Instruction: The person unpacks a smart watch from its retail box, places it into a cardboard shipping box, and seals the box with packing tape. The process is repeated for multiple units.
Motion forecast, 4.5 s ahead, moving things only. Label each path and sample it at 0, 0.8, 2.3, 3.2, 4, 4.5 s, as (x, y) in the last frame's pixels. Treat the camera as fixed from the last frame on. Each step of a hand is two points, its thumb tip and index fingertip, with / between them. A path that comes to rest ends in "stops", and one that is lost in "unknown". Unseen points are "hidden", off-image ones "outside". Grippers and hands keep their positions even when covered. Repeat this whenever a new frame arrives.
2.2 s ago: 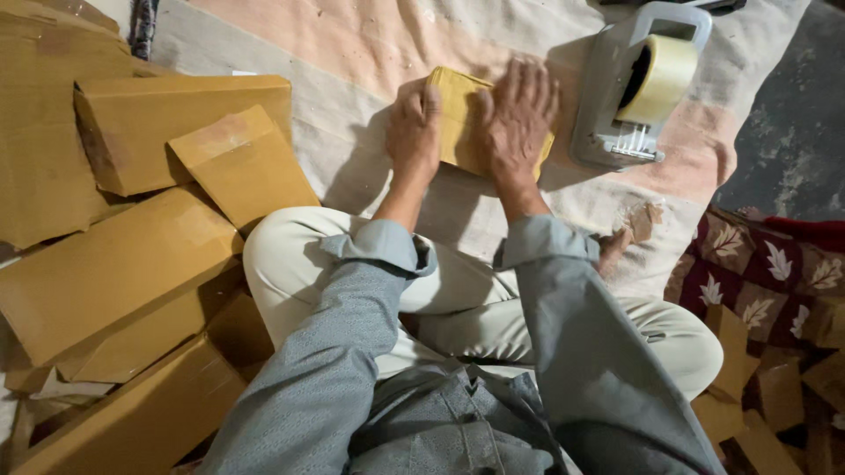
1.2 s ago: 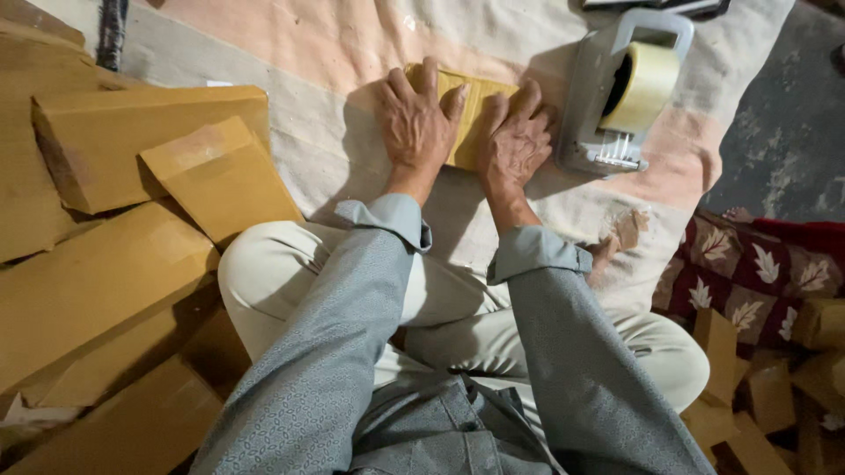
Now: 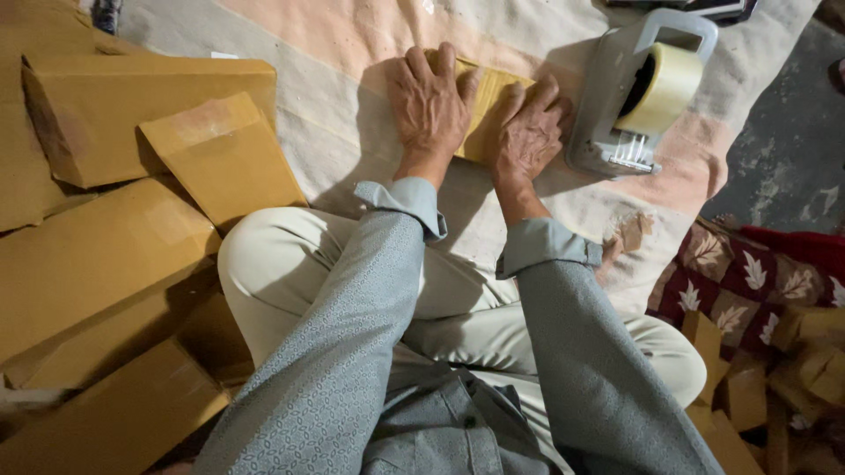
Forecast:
taped brown cardboard box: (486, 112) (479, 127) (487, 110) (490, 111) (497, 175) (793, 387)
left hand: (478, 68)/(443, 49) (491, 71)/(479, 66) (485, 89)/(455, 46) (468, 162)/(485, 51) (460, 100)/(434, 123) (454, 144)/(437, 143)
right hand: (512, 84)/(545, 77) (500, 86)/(517, 81) (475, 135)/(527, 79) (494, 146)/(527, 80) (551, 200)/(546, 179) (830, 450)/(810, 415)

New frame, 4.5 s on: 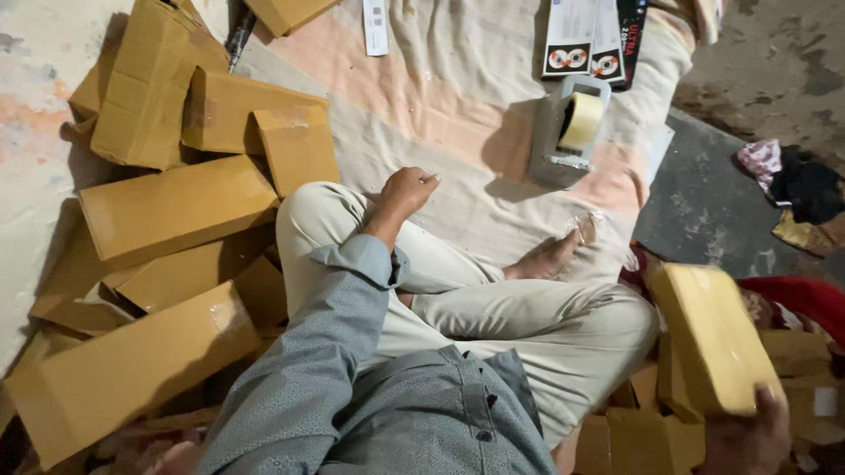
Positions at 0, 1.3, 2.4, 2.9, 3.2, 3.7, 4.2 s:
black and white smart watch retail box: (569, 37) (601, 70) (455, 172) (465, 158) (479, 153) (493, 133) (487, 132)
left hand: (438, 179)/(427, 184) (486, 179)/(468, 176) (447, 175)/(441, 185) (459, 177)/(445, 182) (461, 173)/(457, 181) (461, 160)/(464, 173) (468, 161)/(465, 169)
right hand: (752, 380)/(735, 362) (566, 114)/(613, 78) (482, 208)/(475, 207) (481, 201)/(479, 191) (493, 193)/(483, 198) (508, 180)/(496, 187) (500, 189)/(494, 188)

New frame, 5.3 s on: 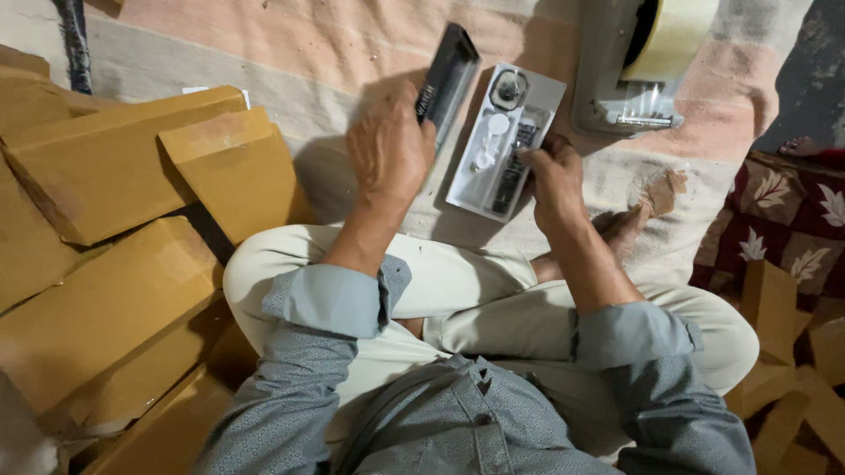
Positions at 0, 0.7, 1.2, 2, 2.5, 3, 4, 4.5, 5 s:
black and white smart watch retail box: (445, 86) (394, 75) stops
white tray with smart watch: (504, 141) (512, 102) (492, 113) (502, 121) (543, 145) (552, 97) (545, 99) (541, 105) (479, 212)
left hand: (427, 122)/(408, 104) (457, 108)/(452, 112) (430, 81)/(431, 85) (414, 82)/(433, 107) (442, 98)/(462, 121) (401, 87)/(462, 65) (437, 84)/(473, 88) (439, 84)/(452, 111) (481, 146)/(450, 147)
right hand: (529, 153)/(529, 137) (529, 132)/(535, 115) (506, 152)/(508, 141) (558, 121)/(608, 90) (432, 215)/(468, 125) (555, 112)/(534, 107) (535, 142)/(531, 122) (520, 149)/(522, 120) (510, 189)/(500, 162)

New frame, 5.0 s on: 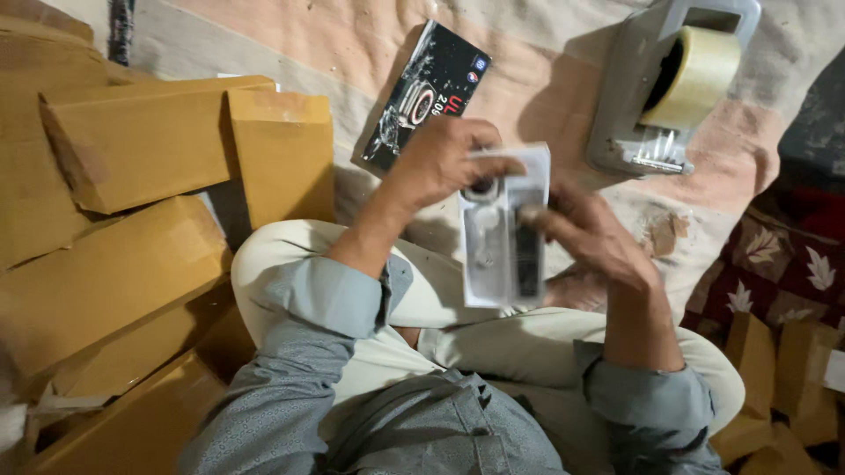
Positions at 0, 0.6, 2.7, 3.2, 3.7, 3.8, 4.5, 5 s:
black and white smart watch retail box: (425, 95) (438, 83) (526, 130) (712, 107) (621, 208) (640, 202) (583, 268) (556, 260)
white tray with smart watch: (504, 227) (612, 101) hidden hidden hidden hidden hidden hidden
brown cardboard shipping box: hidden hidden hidden (483, 127) (483, 127) (483, 127) (432, 104) (298, 76)
left hand: (517, 163)/(484, 162) (432, 127)/(400, 39) unknown
right hand: (538, 208)/(529, 183) (621, 138)/(617, 133) (539, 151)/(522, 156) (734, 134)/(730, 119) (670, 165)/(648, 158) (675, 164)/(654, 157) (601, 212)/(583, 191) (545, 248)/(555, 222)

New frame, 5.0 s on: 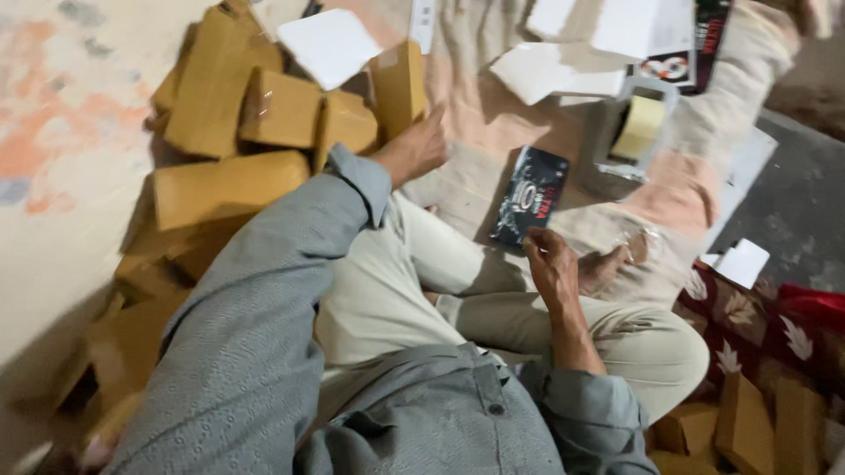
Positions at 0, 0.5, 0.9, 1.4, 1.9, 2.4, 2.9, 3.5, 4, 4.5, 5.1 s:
black and white smart watch retail box: (531, 199) (427, 262) (427, 262) (427, 262) (427, 262) (427, 262) (506, 203) (532, 181) (392, 258) (362, 297) (376, 317)
brown cardboard shipping box: (400, 87) (405, 342) (371, 380) (340, 416) (362, 358) (348, 353) (330, 341) (336, 334) (330, 361) (336, 340) (343, 358)
left hand: (428, 148)/(424, 147) (450, 294)/(450, 261) (444, 311)/(420, 270) (419, 340)/(427, 289) (400, 271)/(412, 233) (372, 277)/(365, 248) (365, 266)/(374, 253) (373, 248)/(381, 241) (385, 259)/(388, 254) (379, 257)/(383, 250) (423, 297)/(405, 271)
right hand: (528, 241)/(535, 230) (501, 309)/(513, 259) (473, 309)/(475, 287) (478, 335)/(485, 345) (498, 265)/(487, 248) (458, 266)/(448, 254) (505, 221)/(540, 211) (540, 204)/(535, 182) (458, 256)/(492, 189) (435, 289)/(432, 268) (433, 311)/(449, 280)

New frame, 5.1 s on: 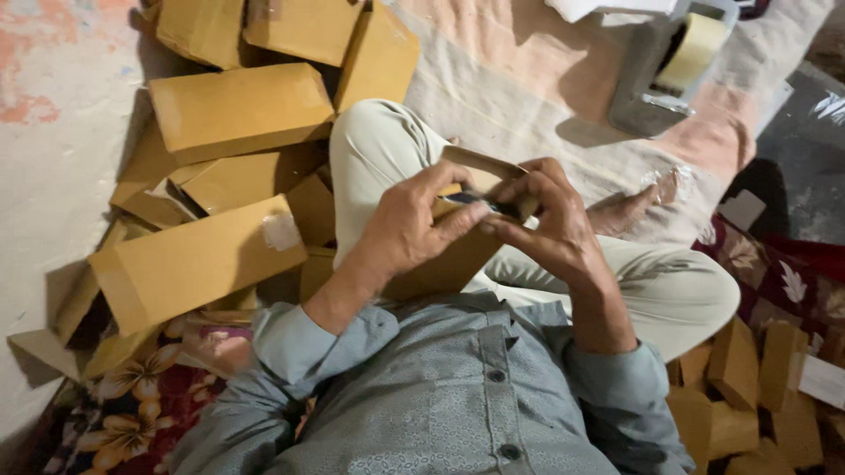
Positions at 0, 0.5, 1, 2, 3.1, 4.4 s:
black and white smart watch retail box: (478, 205) (474, 232) (501, 192) (487, 189) (476, 173) (455, 105)
brown cardboard shipping box: (452, 240) (448, 253) (477, 223) (455, 229) (452, 227) (446, 176)
left hand: (489, 208)/(467, 182) (479, 261)/(470, 215) (492, 223)/(485, 171) (477, 222)/(469, 180) (476, 199)/(463, 169) (442, 148)/(433, 147)
right hand: (488, 229)/(507, 197) (480, 256)/(496, 222) (503, 230)/(517, 198) (486, 221)/(500, 195) (493, 204)/(502, 181) (461, 48)/(457, 48)

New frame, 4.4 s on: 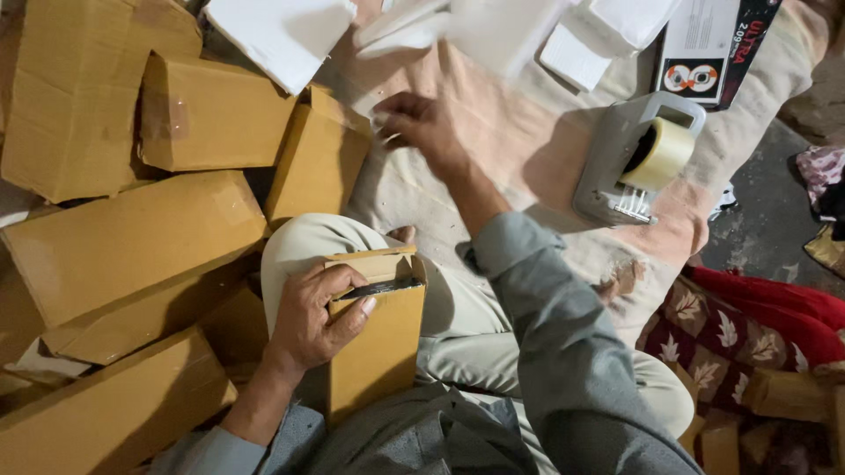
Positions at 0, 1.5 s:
brown cardboard shipping box: (376, 336) (374, 354)
right hand: (394, 119)/(390, 115) (427, 198)/(424, 205)

